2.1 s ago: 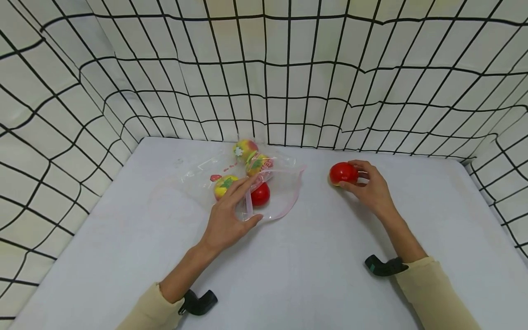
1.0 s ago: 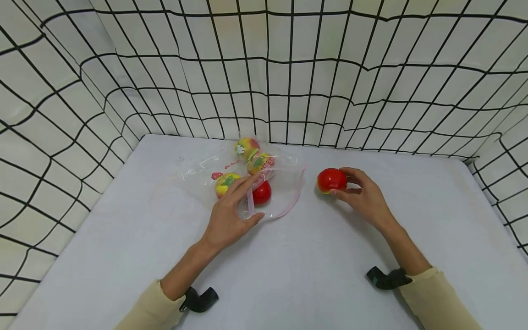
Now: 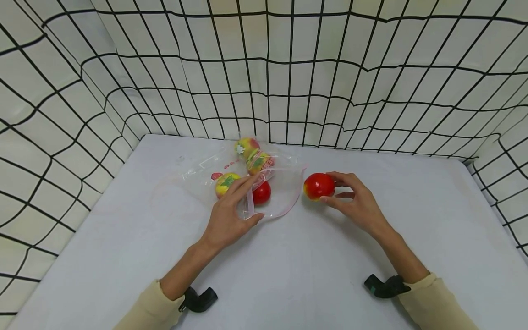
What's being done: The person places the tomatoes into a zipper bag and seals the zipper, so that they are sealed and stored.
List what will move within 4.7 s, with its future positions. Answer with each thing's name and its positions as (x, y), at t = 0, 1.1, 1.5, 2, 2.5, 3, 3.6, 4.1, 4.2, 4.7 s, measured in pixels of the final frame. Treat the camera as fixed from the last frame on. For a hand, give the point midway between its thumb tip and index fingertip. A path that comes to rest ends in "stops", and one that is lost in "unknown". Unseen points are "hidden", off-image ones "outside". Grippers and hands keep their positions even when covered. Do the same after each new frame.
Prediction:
red tomato: (318, 186) (307, 193) (301, 195) (295, 196) (283, 202) (281, 203) (276, 200) (271, 197) (270, 197) (267, 195)
right hand: (314, 186) (303, 193) (296, 196) (289, 196) (286, 196) (283, 198) (275, 202) (271, 201) stops

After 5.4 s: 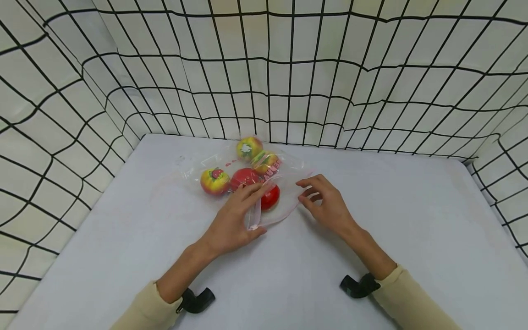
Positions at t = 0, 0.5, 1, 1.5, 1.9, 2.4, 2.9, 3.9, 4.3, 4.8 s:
red tomato: (269, 196) (269, 196) (269, 196) (269, 196) (265, 197) (271, 193) (277, 190) (284, 191) stops
clear zipper bag with tomatoes: (246, 178) (248, 178) (249, 177) (249, 177) (251, 177) (259, 175) (267, 174) (275, 176) stops
left hand: (259, 210) (259, 210) (253, 207) (246, 204) (242, 208) (242, 202) (242, 197) stops
right hand: (288, 193) (299, 182) (298, 183) (298, 183) (301, 185) (310, 183) (322, 180) (334, 188) stops

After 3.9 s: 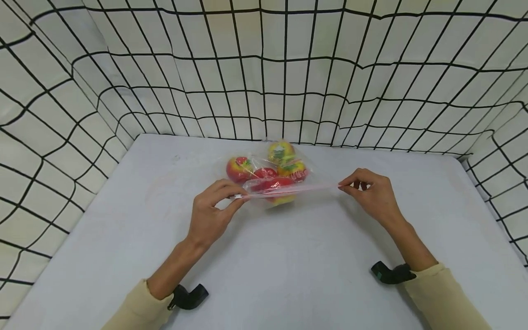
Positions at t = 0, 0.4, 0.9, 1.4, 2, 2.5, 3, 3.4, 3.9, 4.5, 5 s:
red tomato: (279, 191) (281, 192) (279, 193) (280, 192) (282, 192) (283, 193) (287, 192) (289, 191) (291, 192) (290, 192) (289, 197)
right hand: (330, 187) (331, 191) (329, 191) (321, 191) (297, 193) (299, 190) (303, 186) (306, 184) (303, 185) (282, 191) (269, 198)

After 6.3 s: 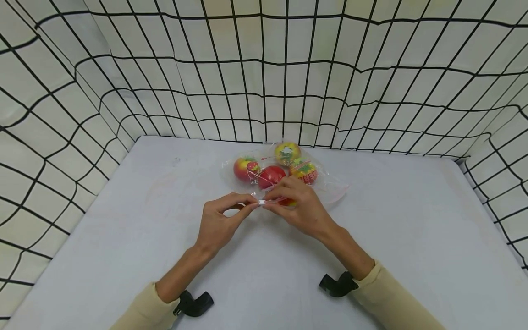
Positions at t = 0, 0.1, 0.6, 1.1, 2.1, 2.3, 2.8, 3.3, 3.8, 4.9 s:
right hand: (254, 205) (254, 204) (254, 205) (256, 205) (262, 204) (262, 204) (265, 204) (267, 204) (271, 203) (276, 202)

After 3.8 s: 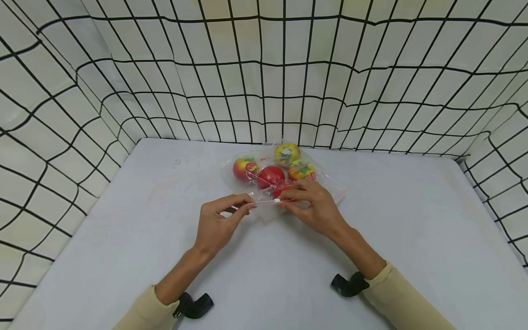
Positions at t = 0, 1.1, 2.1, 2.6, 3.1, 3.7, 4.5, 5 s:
left hand: (245, 204) (243, 205) (243, 205) (254, 205) (257, 207) stops
right hand: (270, 203) (276, 202) (280, 202) (279, 200) (279, 201) (280, 202) (282, 203) (285, 202)

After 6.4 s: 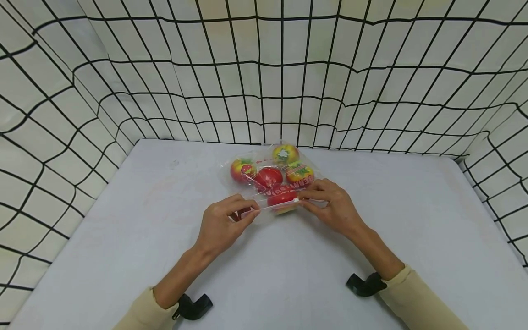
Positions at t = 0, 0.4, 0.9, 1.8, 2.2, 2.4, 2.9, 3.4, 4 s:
right hand: (289, 201) (290, 201) (292, 201) (297, 201) (299, 201) (300, 201) (303, 201) (307, 200) (311, 199)

